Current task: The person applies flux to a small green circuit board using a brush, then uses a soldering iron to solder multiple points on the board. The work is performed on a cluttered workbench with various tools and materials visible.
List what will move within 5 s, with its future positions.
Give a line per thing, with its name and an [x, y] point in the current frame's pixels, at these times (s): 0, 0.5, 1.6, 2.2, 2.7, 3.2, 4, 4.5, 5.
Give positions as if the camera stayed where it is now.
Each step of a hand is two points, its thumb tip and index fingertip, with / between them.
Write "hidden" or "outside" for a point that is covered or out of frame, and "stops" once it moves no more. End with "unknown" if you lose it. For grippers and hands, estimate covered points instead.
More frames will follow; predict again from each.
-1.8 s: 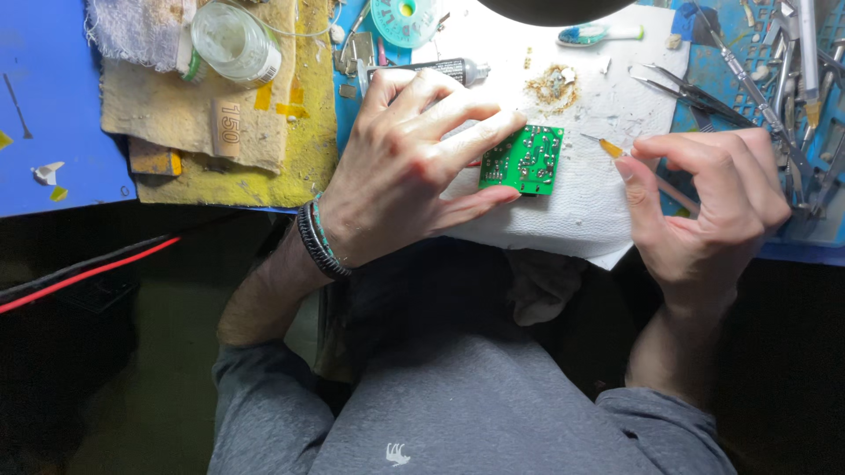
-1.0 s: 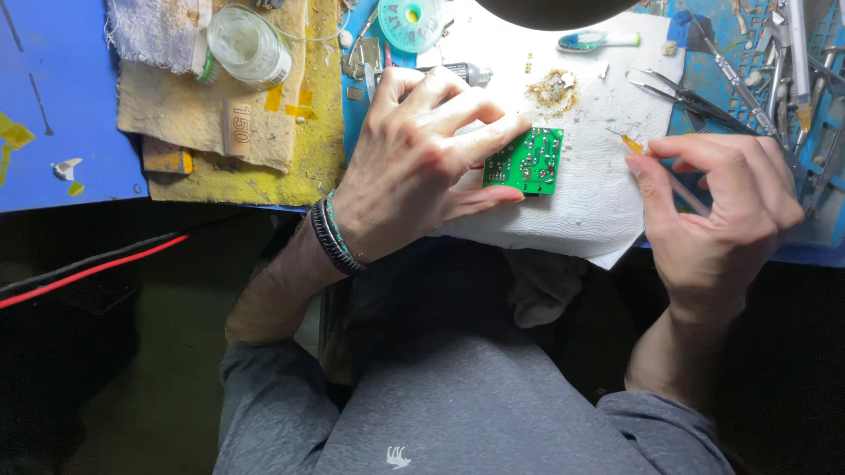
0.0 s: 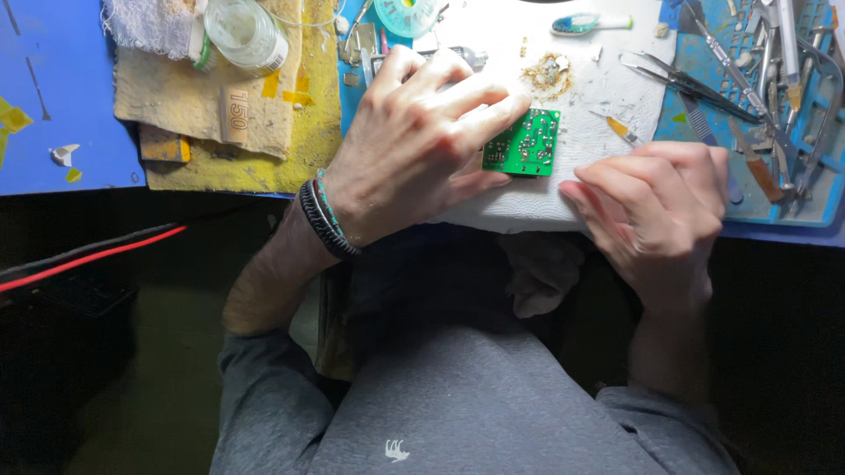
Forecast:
green circuit board: [522, 142] [528, 138] [540, 134] [527, 159] [535, 159] [528, 156] [526, 138] [526, 141] [532, 142]
left hand: [514, 193]/[521, 112] [529, 185]/[518, 116] [537, 151]/[516, 142] [518, 234]/[523, 118] [497, 180]/[530, 121] [486, 155]/[525, 112] [468, 143]/[461, 138] [533, 182]/[526, 109] [537, 179]/[524, 103]
right hand: [564, 180]/[586, 177] [559, 172]/[576, 168] [564, 162]/[577, 147] [566, 194]/[565, 197] [563, 194]/[568, 199] [526, 225]/[628, 149] [514, 187]/[590, 115] [521, 191]/[594, 107] [628, 154]/[678, 115]

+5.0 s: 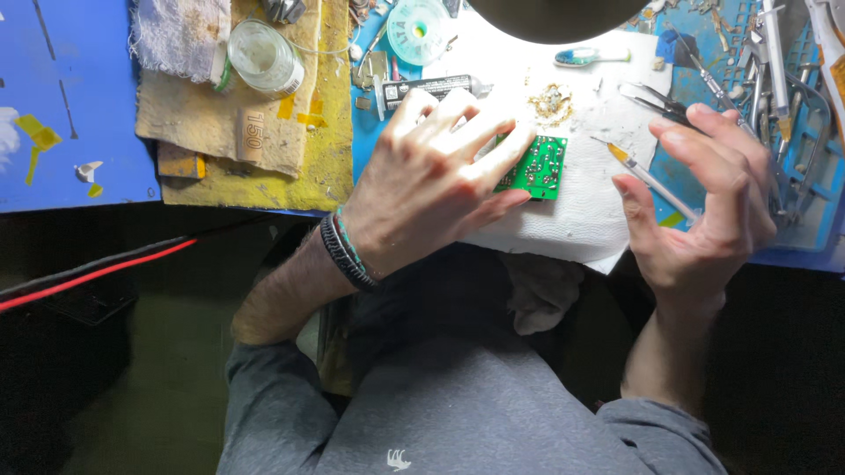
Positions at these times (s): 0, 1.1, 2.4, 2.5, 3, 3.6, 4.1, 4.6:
thin syringe with yellow needle hub: [651, 181] [651, 181] [646, 191] [639, 180] [664, 172] [611, 90] [602, 89] [593, 94]
thick black-labelled paste syringe: [433, 90] [433, 90] [433, 90] [433, 90] [442, 98] [464, 82] [473, 87] [477, 90]
left hand: [538, 203]/[526, 132] [428, 106]/[444, 104] [389, 100]/[416, 94] [332, 90]/[351, 69] [464, 105]/[452, 87] [496, 109]/[507, 72] [497, 108]/[494, 79] [484, 101]/[510, 75]
right hand: [625, 182]/[671, 147] [645, 180]/[652, 171] [621, 179]/[634, 174] [618, 174]/[629, 176] [642, 167]/[650, 167] [598, 88]/[600, 84] [594, 85]/[592, 81] [582, 89]/[578, 83]

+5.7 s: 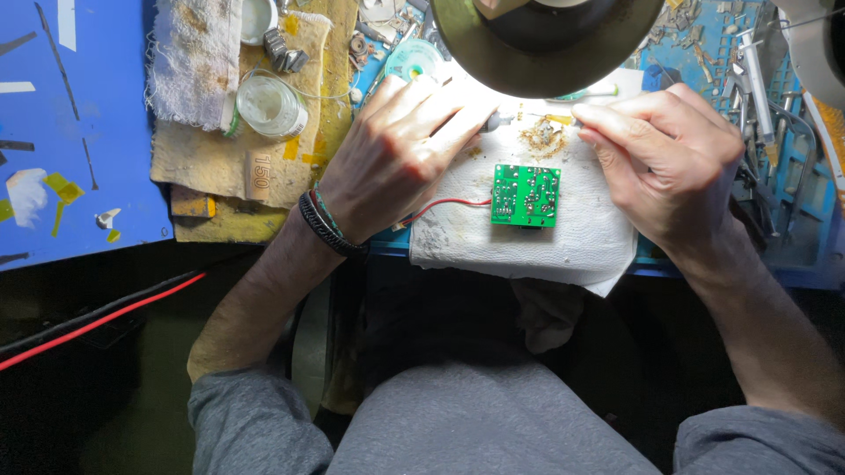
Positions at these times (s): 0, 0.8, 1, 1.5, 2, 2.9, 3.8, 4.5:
thin syringe with yellow needle hub: [594, 127] [589, 131] [588, 130] [578, 133] [575, 142] [591, 131] [629, 247] [628, 240]
thick black-labelled paste syringe: [465, 124] [467, 126] [468, 126] [469, 129] [472, 135] [458, 128] [440, 122] [440, 122]
left hand: [478, 131]/[482, 117] [476, 138]/[494, 118] [475, 137]/[496, 116] [476, 140]/[499, 116] [477, 143]/[506, 115] [488, 128]/[483, 113] [532, 238]/[517, 153] [468, 215]/[482, 168]
right hand: [584, 122]/[584, 113] [577, 130]/[575, 120] [578, 128]/[575, 117] [573, 127]/[565, 121] [568, 138]/[561, 133] [577, 131]/[581, 121] [617, 243]/[632, 239] [623, 245]/[638, 236]

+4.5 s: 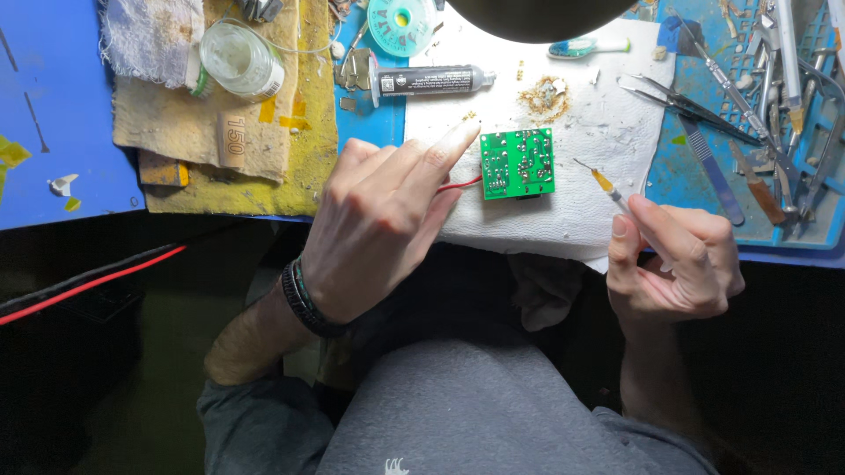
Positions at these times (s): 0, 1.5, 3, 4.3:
thin syringe with yellow needle hub: [634, 215] [579, 243] stops
left hand: [462, 187]/[478, 134] [532, 209]/[522, 141] [536, 209]/[518, 149] [534, 210]/[517, 151]
right hand: [627, 221]/[645, 212] [577, 259]/[580, 241] [578, 245]/[579, 240] [579, 246]/[576, 241]

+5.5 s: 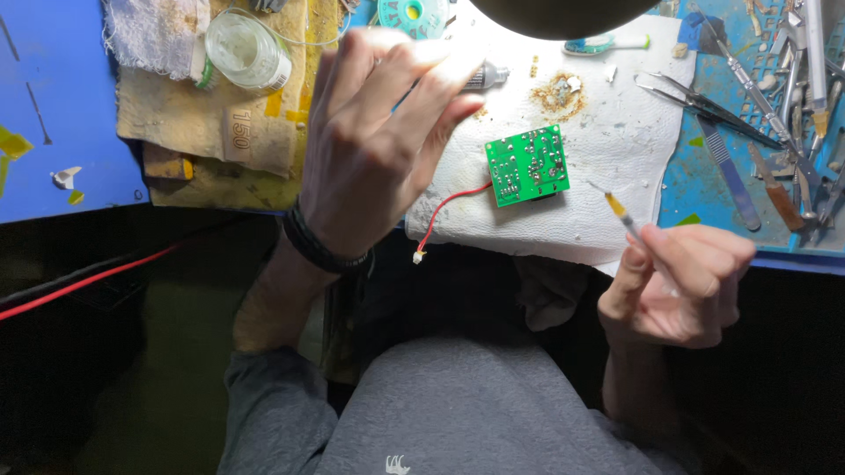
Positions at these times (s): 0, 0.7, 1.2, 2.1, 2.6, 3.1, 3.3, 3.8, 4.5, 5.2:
thin syringe with yellow needle hub: [643, 243] [615, 106] [612, 99] [598, 109] [596, 115] [623, 111] [618, 113] [644, 131] [618, 250] [587, 244]
thick black-labelled paste syringe: [469, 77] [469, 85] [467, 87] [468, 89] [470, 92] [466, 91] [465, 88] [453, 90] [447, 77] [447, 77]
left hand: [487, 101]/[474, 68] [483, 67]/[502, 56] [482, 68]/[502, 58] [488, 73]/[515, 64] [493, 77]/[511, 74] [480, 72]/[510, 72] [482, 70]/[506, 72] [475, 80]/[494, 75] [546, 202]/[533, 135] [553, 208]/[529, 148]
right hand: [646, 255]/[651, 245] [632, 106]/[621, 101] [630, 99]/[617, 98] [622, 102]/[601, 102] [618, 112]/[602, 117] [648, 109]/[626, 112] [637, 111]/[620, 110] [652, 144]/[661, 134] [610, 259]/[624, 264] [585, 255]/[593, 266]

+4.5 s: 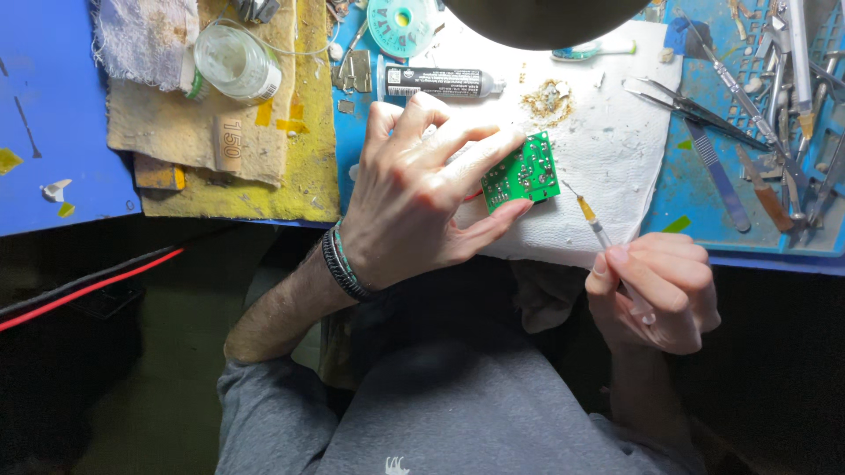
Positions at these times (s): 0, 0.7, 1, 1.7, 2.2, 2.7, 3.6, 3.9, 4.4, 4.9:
thin syringe with yellow needle hub: [611, 253] [581, 248] [581, 248] [581, 248] [582, 250] [583, 250] [581, 249] [584, 249] [597, 264] [579, 260]
left hand: [538, 207]/[524, 140] [546, 213]/[521, 153] stops
right hand: [604, 263]/[617, 267] [578, 258]/[586, 270] [578, 257]/[588, 269] [580, 257]/[591, 269] [579, 258]/[590, 269] [582, 257]/[590, 271] [580, 257]/[591, 274] [582, 258]/[593, 272] [590, 291]/[599, 289] [576, 279]/[584, 282]

